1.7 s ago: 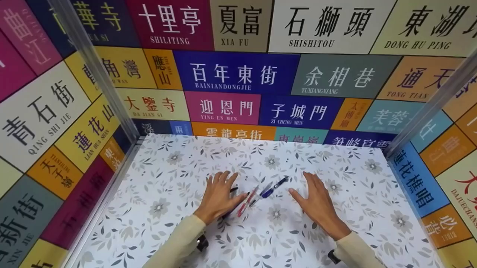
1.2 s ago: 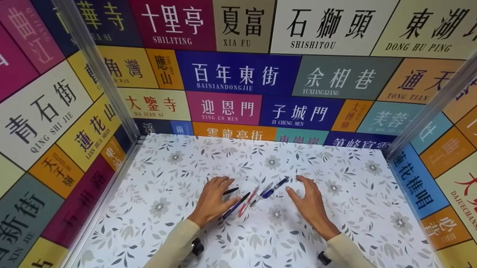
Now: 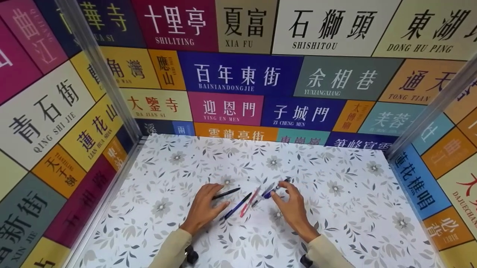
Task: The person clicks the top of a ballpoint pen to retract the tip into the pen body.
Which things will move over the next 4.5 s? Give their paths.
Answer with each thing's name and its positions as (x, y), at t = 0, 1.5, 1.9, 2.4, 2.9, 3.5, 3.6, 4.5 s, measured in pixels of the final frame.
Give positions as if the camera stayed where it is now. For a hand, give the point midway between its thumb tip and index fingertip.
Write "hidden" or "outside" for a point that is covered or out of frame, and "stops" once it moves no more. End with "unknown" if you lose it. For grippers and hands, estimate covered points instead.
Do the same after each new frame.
left hand: (231, 190) (231, 201) (232, 203) (233, 204) (234, 204) (235, 207) stops
right hand: (279, 184) (265, 188) (264, 188) (262, 188) (262, 188) (255, 190) stops

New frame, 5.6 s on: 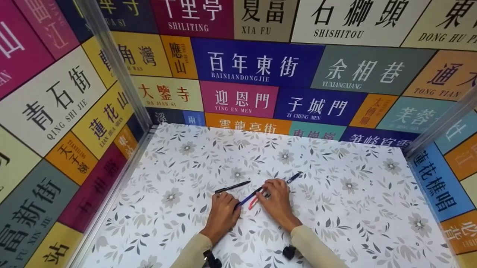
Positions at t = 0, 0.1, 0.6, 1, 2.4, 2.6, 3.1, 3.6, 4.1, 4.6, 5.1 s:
purple-blue retractable pen: (247, 199) (247, 200) (247, 199) (246, 197) (256, 198) (258, 198) (259, 197) (262, 195) (262, 194) (268, 200) (271, 206)
left hand: (244, 201) (244, 200) (243, 200) (243, 198) (256, 192) (259, 190) (264, 194) (268, 197) (269, 198) (273, 205) (276, 212)
right hand: (264, 187) (264, 187) (264, 186) (263, 186) (267, 197) (267, 199) (266, 201) (267, 201) (268, 202) (276, 195) (280, 195)

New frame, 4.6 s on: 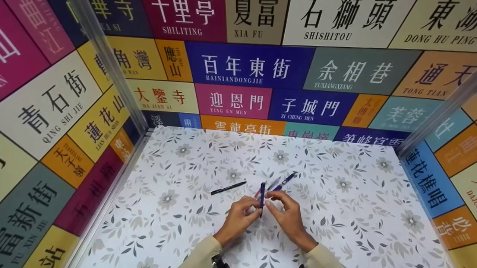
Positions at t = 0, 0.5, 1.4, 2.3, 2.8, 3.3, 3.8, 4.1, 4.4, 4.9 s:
purple-blue retractable pen: (262, 199) (266, 205) (273, 207) (279, 208) (279, 210) (280, 210) (280, 209) (281, 207) (278, 205) (270, 206)
left hand: (268, 205) (271, 212) (275, 216) (277, 215) (279, 218) (281, 219) (281, 217) (281, 214) (278, 213) (269, 212)
right hand: (271, 195) (274, 194) (280, 194) (290, 194) (291, 195) (290, 194) (290, 194) (291, 192) (289, 190) (281, 190)

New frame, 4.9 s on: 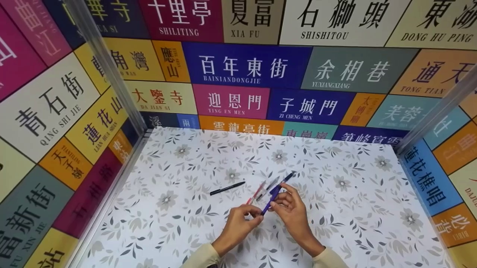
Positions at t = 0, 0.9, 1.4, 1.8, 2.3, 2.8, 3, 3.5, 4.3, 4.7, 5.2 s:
purple-blue retractable pen: (268, 205) (252, 209) (242, 209) (235, 210) (228, 211) (222, 212) (219, 211) (215, 212) (214, 212) (216, 207) (216, 207)
left hand: (268, 212) (253, 214) (244, 213) (235, 214) (228, 215) (222, 214) (219, 214) (215, 214) (215, 212) (217, 208) (227, 201)
right hand: (279, 190) (269, 192) (262, 192) (255, 194) (250, 197) (242, 197) (240, 197) (236, 198) (238, 198) (248, 200) (247, 201)

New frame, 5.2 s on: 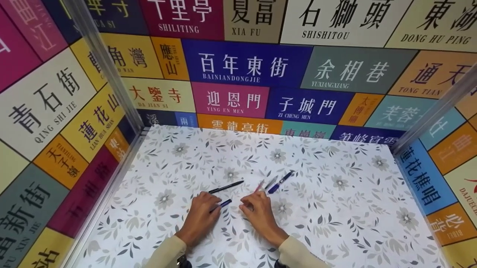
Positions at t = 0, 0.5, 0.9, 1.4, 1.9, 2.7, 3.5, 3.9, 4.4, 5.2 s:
black retractable pen: (226, 187) (227, 186) (227, 187) (226, 187) (226, 187) (226, 188) (232, 184) (239, 181) (251, 183) (258, 190)
left hand: (226, 200) (228, 191) (226, 188) (223, 187) (221, 187) (218, 184) (227, 170) (236, 163) (250, 162) (261, 169)
right hand: (245, 200) (243, 197) (244, 190) (245, 184) (244, 181) (243, 184) (248, 189) (254, 189) (262, 195) (265, 202)

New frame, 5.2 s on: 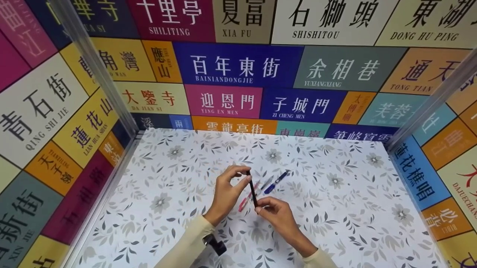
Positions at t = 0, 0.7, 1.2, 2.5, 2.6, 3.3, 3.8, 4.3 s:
black retractable pen: (253, 191) (258, 199) (260, 200) (264, 203) stops
left hand: (256, 169) (263, 176) (263, 179) (268, 184) stops
right hand: (260, 203) (263, 209) (268, 210) stops

